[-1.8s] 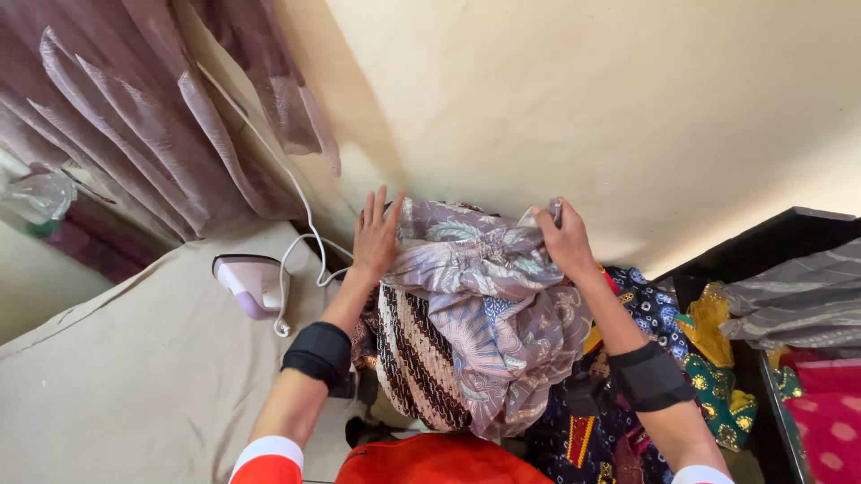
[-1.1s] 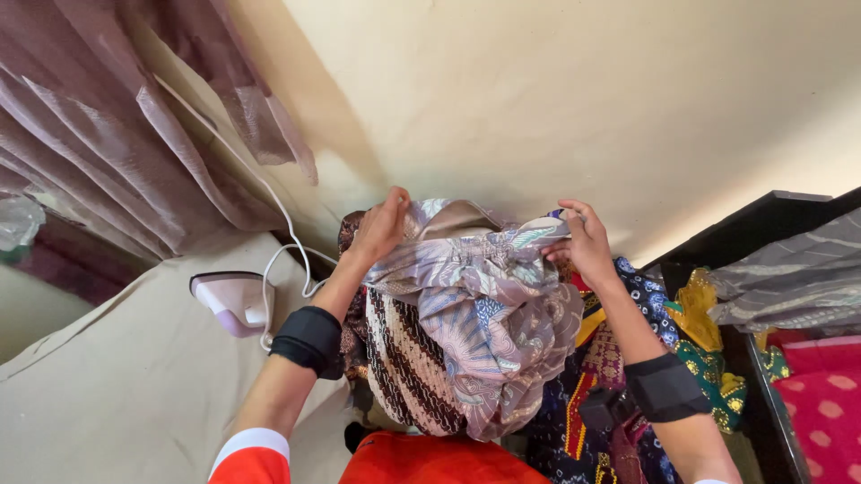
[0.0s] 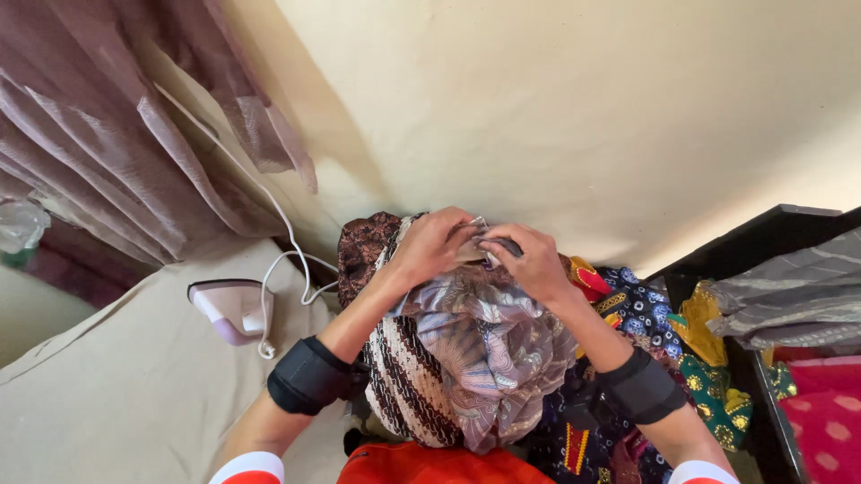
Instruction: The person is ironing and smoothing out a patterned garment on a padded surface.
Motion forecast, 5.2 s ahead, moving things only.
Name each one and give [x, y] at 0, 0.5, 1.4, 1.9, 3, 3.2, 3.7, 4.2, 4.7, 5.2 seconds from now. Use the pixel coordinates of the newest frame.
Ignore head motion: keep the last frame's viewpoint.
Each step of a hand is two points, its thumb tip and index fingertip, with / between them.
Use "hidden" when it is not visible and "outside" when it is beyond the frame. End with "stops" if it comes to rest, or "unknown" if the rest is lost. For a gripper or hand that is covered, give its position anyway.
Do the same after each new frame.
lilac patterned batik skirt: [487, 336] [489, 336] [488, 339] [482, 327] [475, 326] [478, 326] [479, 316] [478, 323] [474, 319] [473, 318]
left hand: [473, 232]/[471, 224] [486, 263]/[488, 249] [472, 259]/[471, 249] [437, 286]/[437, 278] [409, 259]/[415, 256] [474, 254]/[473, 252] [491, 266]/[479, 236] [488, 260]/[482, 239] [485, 237]/[478, 220] [486, 239]/[480, 220]
right hand: [486, 244]/[491, 234] [497, 259]/[504, 251] [497, 256]/[495, 239] [493, 258]/[493, 264] [507, 271]/[507, 257] [504, 267]/[505, 262] [516, 248]/[519, 242] [513, 231]/[515, 229] [506, 221]/[505, 221] [499, 231]/[500, 228]

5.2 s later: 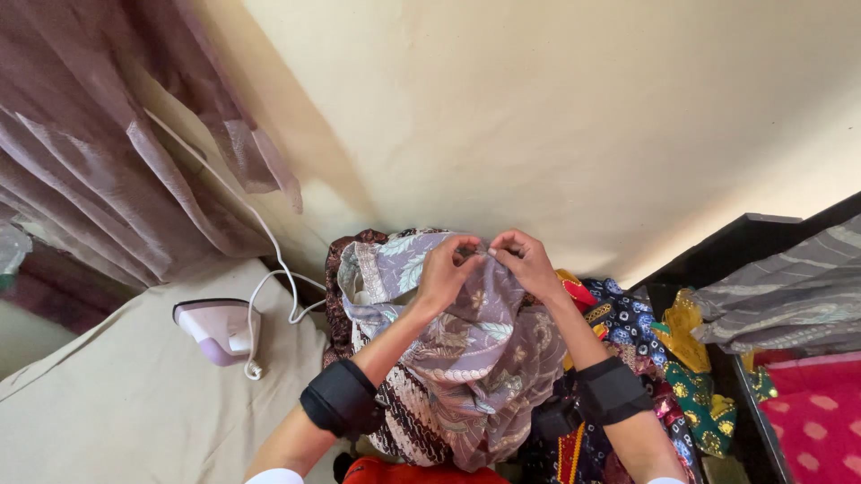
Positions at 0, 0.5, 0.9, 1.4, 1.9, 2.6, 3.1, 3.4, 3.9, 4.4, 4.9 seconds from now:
left hand: [480, 260]/[474, 241] [471, 259]/[477, 242] [480, 262]/[480, 247] [488, 261]/[472, 255] [476, 253]/[471, 252] [480, 251]/[472, 255] [475, 257]/[466, 261] [423, 270]/[412, 272] [411, 256]/[405, 262] [402, 277]/[398, 271] [397, 280]/[391, 269]
right hand: [493, 252]/[494, 248] [485, 267]/[485, 254] [488, 265]/[492, 245] [492, 266]/[499, 248] [490, 265]/[495, 249] [494, 262]/[497, 250] [507, 257]/[509, 250] [534, 253]/[538, 247] [520, 252]/[524, 242] [501, 274]/[501, 266] [526, 283]/[524, 271]

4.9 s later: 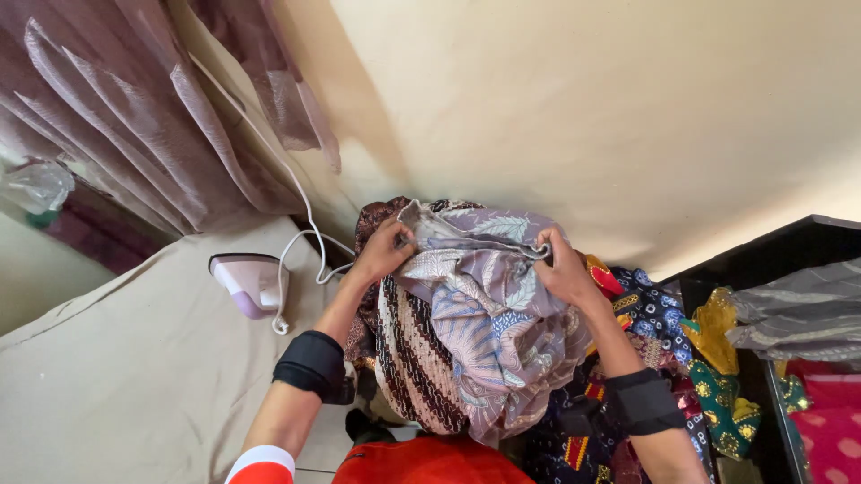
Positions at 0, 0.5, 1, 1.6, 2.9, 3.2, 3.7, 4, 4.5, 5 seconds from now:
lilac patterned batik skirt: [492, 312] [516, 306] [491, 374] outside outside outside outside outside outside outside
left hand: [414, 248]/[409, 237] [447, 213]/[436, 207] [371, 258]/[348, 261] outside outside outside outside outside outside outside
right hand: [544, 257]/[543, 245] [600, 226]/[608, 222] [593, 284]/[643, 235] [252, 420]/[248, 399] outside outside outside outside outside outside

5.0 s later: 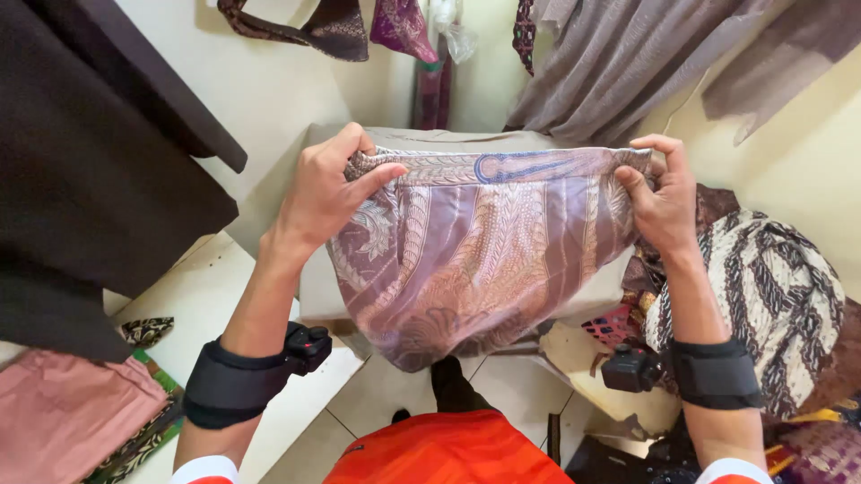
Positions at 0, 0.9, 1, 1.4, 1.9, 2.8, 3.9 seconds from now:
lilac patterned batik skirt: [478, 253] [444, 239] [444, 244] [451, 222] stops
white and lilac iron: [605, 189] [605, 189] [605, 189] [605, 189] [605, 189] [515, 227] [515, 200]
left hand: [402, 168]/[364, 154] [385, 145]/[378, 133] [386, 153]/[379, 129] [415, 177]/[410, 155] [517, 233]/[522, 215] [467, 226]/[446, 198] [437, 229]/[414, 181]
right hand: [617, 171]/[635, 145] [491, 138]/[494, 133] [489, 154]/[486, 147] [482, 154]/[486, 134] [614, 190]/[643, 178] [513, 210]/[526, 192] [514, 180]/[524, 159]

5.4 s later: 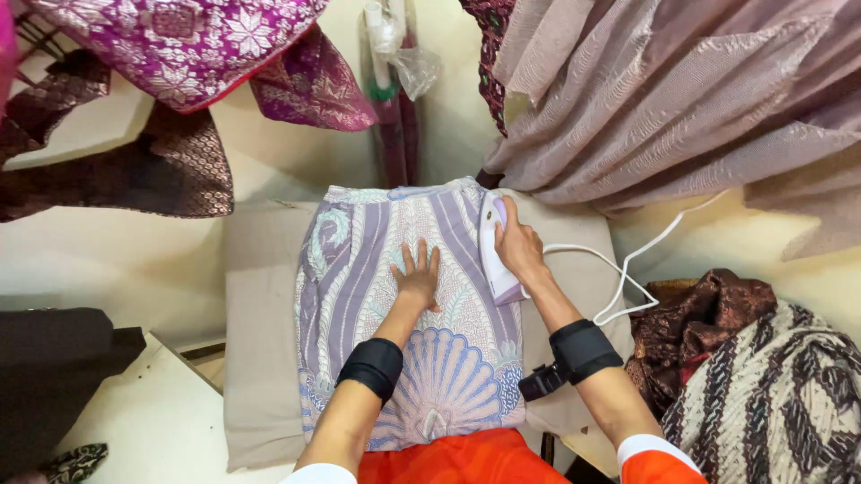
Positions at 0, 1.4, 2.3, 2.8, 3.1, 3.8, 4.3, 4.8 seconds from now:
white and lilac iron: [500, 251] [494, 270] [489, 307] [490, 316] [478, 376] [500, 381] [509, 334] [500, 392]
left hand: [434, 313]/[434, 247] [433, 315]/[433, 250] [438, 311]/[432, 261] [438, 385]/[435, 314] [434, 389]/[432, 316] [432, 388]/[426, 315] stops
right hand: [497, 228]/[508, 198] [488, 247]/[494, 215] [479, 284]/[484, 251] [480, 290]/[484, 259] [471, 351]/[471, 316] [499, 356]/[508, 325] [506, 306]/[516, 276] [500, 367]/[510, 335]

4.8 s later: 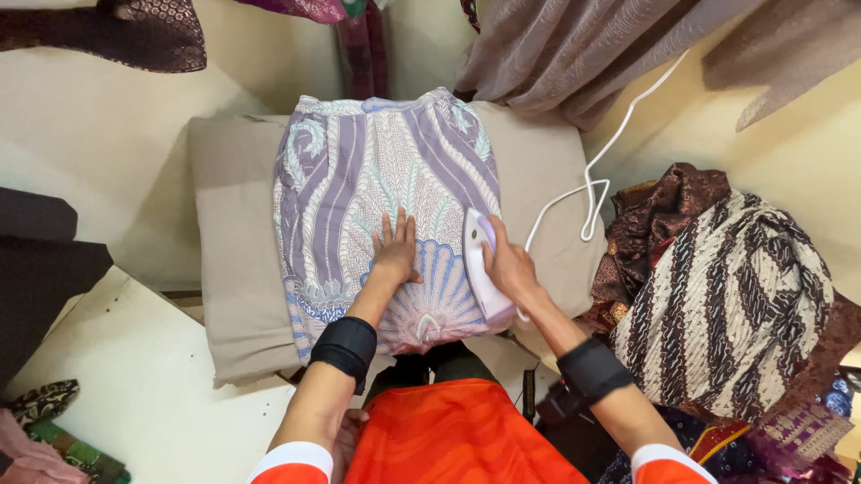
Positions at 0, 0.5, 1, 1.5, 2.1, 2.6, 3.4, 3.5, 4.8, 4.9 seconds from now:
white and lilac iron: [486, 266] [483, 282] [480, 234] [472, 281] [464, 284] [446, 204] [430, 157] [427, 175] [381, 139] [377, 139]
left hand: [418, 284]/[408, 216] [418, 285]/[408, 216] [418, 285]/[408, 217] [418, 284]/[409, 217] [419, 288]/[404, 216] [416, 278]/[402, 218] [373, 224]/[354, 169] [366, 214]/[344, 164] [329, 208]/[309, 165] [321, 212]/[308, 166]
right hand: [484, 247]/[492, 215] [481, 267]/[486, 235] [476, 209]/[484, 179] [466, 266]/[470, 234] [460, 268]/[462, 235] [434, 178]/[437, 147] [418, 133]/[421, 102] [419, 157]/[418, 127] [366, 115]/[365, 83] [359, 116]/[360, 80]

